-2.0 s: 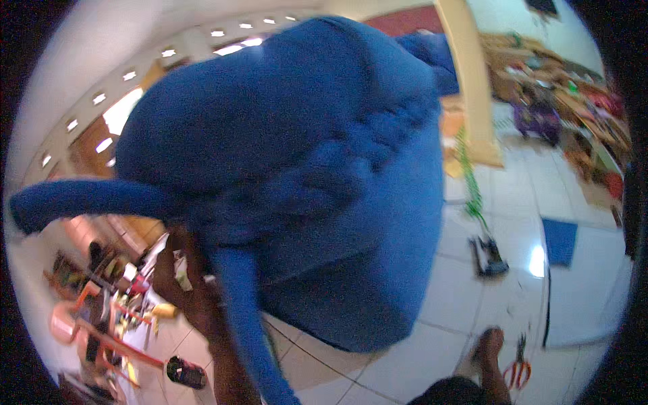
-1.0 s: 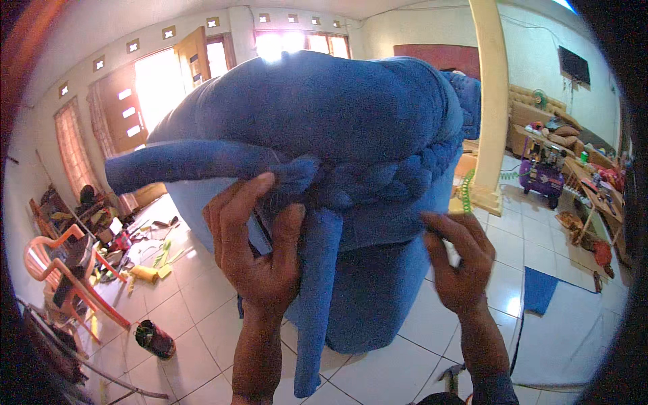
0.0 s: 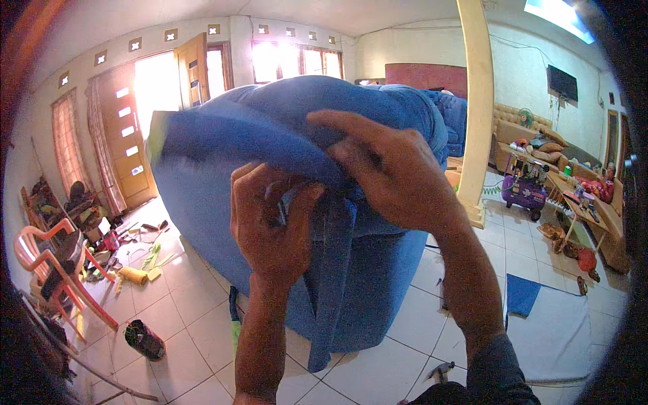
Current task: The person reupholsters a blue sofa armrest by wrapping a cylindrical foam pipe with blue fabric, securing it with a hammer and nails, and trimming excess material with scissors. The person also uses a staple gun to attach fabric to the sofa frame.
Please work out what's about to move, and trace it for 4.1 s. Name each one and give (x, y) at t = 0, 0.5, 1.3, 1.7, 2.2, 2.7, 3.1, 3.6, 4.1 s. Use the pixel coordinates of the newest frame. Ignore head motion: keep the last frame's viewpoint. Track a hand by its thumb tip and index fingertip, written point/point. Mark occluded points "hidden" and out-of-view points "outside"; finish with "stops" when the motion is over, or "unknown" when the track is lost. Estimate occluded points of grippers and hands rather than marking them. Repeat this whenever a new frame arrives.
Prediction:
blue fabric tube with exposed foam end: (241, 140) (273, 81) hidden hidden hidden (245, 136) (245, 136) (245, 136) (400, 90)
short blue fabric tube: outside outside outside outside (297, 371) (278, 383) (260, 404) (246, 359) (246, 359)
small blue fabric tube offcut: (325, 155) (316, 166) hidden hidden hidden (287, 168) stops
left hand: (299, 188)/(269, 164) (299, 193)/(302, 175) (259, 301)/(254, 289) outside (291, 377)/(295, 368) (301, 404)/(291, 377) (279, 372)/(281, 350) outside (253, 371)/(243, 361)
right hand: (335, 163)/(323, 128) (344, 153)/(349, 121) (394, 245)/(397, 229) (399, 264)/(400, 257) (384, 297)/(379, 292) (332, 379)/(324, 369) (354, 343)/(356, 332) (401, 227)/(406, 205) (369, 133)/(371, 136)

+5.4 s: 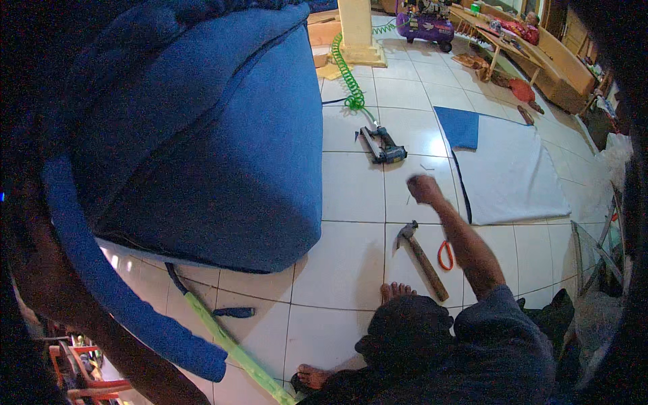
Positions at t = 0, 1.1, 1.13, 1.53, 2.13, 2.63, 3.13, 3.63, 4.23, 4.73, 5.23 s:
orange-handled scissors: (446, 252) (120, 240) (118, 241) (25, 224) (270, 233) (427, 240) (448, 248) hidden hidden hidden hidden
short blue fabric tube: (234, 312) (234, 312) (234, 312) (234, 312) (234, 312) (242, 310) (248, 314) (232, 334) hidden hidden hidden
small blue fabric tube offcut: hidden (82, 176) (86, 174) (103, 132) (207, 345) (300, 276) stops
left hand: (51, 178)/(23, 176) (79, 212)/(67, 201) (81, 213)/(69, 202) (79, 193)/(63, 180) (183, 316)/(184, 284) (236, 300)/(242, 306) (250, 320)/(247, 309) (249, 345)/(250, 332) (81, 267)/(45, 263) (48, 216)/(31, 191) (52, 192)/(44, 158)
right hand: (407, 182)/(407, 181) (195, 228)/(250, 162) (186, 229)/(254, 160) (106, 170)/(187, 144) (286, 263)/(243, 206) (402, 271)/(405, 261) (449, 236)/(448, 225) (419, 208)/(420, 202) (407, 190)/(407, 184) (377, 165)/(373, 156) (337, 118)/(327, 94)

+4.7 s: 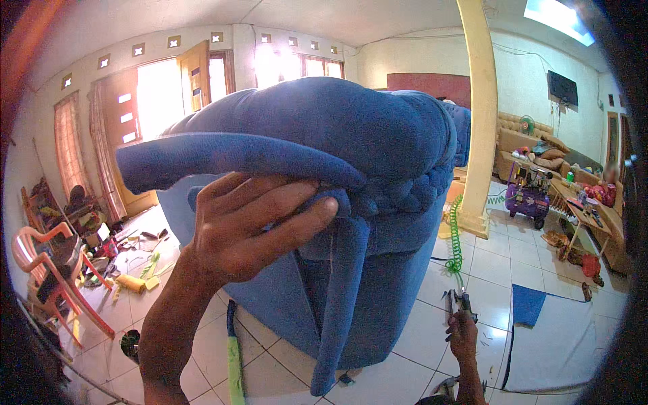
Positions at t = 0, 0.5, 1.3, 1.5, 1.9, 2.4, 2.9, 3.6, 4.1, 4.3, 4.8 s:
claw hammer: (449, 387) (449, 387) (449, 387) (449, 387) (449, 387) (449, 387) (460, 373) (447, 261) (409, 256) (408, 259) (420, 258)
blue fabric tube with exposed foam end: (238, 155) (238, 155) (267, 97) (265, 92) (252, 125) (257, 122) (263, 118) stops
short blue fabric tube: (309, 202) (216, 176) (222, 175) (217, 177) (263, 200) (272, 198) (280, 196) (256, 153) (297, 179) (303, 175) (302, 174)
left hand: (306, 222)/(331, 206) (313, 212)/(335, 193) (319, 216)/(330, 201) (321, 212)/(330, 201) (339, 201)/(337, 192) (332, 184)/(321, 172) (354, 202)/(344, 193) (363, 204)/(363, 189) (350, 202)/(351, 188) (350, 201)/(348, 184) (355, 202)/(353, 189)
right hand: (457, 318)/(456, 311) (459, 276)/(459, 259) (374, 212)/(379, 201) (372, 207)/(370, 201) (370, 202)/(364, 186) (447, 314)/(452, 300) (461, 390)/(466, 391) (439, 300)/(453, 276) (421, 278)/(434, 258) (414, 277)/(423, 259) (414, 278)/(424, 259)

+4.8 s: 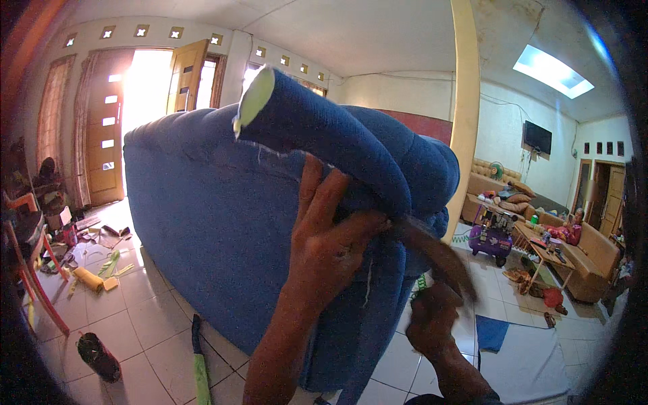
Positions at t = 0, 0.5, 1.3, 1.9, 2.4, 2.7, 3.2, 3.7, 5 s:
claw hammer: (441, 278) (499, 359) (426, 275) (432, 298) hidden hidden hidden hidden hidden
blue fabric tube with exposed foam end: (334, 137) (334, 137) (334, 137) (334, 137) (334, 137) (359, 150) (352, 173) (343, 199) (354, 235)
long blue fabric tube: (377, 319) (377, 319) (377, 319) (377, 319) (377, 319) (377, 319) (377, 319) (377, 319) (337, 119)
short blue fabric tube: (352, 197) (332, 180) (341, 190) (351, 200) (332, 205) (329, 200) (409, 135) (382, 144) (421, 134)
left hand: (375, 230)/(379, 217) (357, 218)/(365, 199) (356, 212)/(362, 199) (358, 215)/(358, 195) (359, 222)/(330, 205) (360, 190)/(344, 186) (392, 172)/(376, 167) (344, 238)/(347, 209) (367, 267)/(374, 250)
right hand: (412, 301)/(423, 284) (420, 331)/(421, 320) (404, 302)/(409, 282) (422, 311)/(420, 286) (423, 396)/(426, 389) (433, 311)/(441, 291) (373, 252)/(358, 234) (375, 235)/(352, 221) (366, 194)/(377, 186)

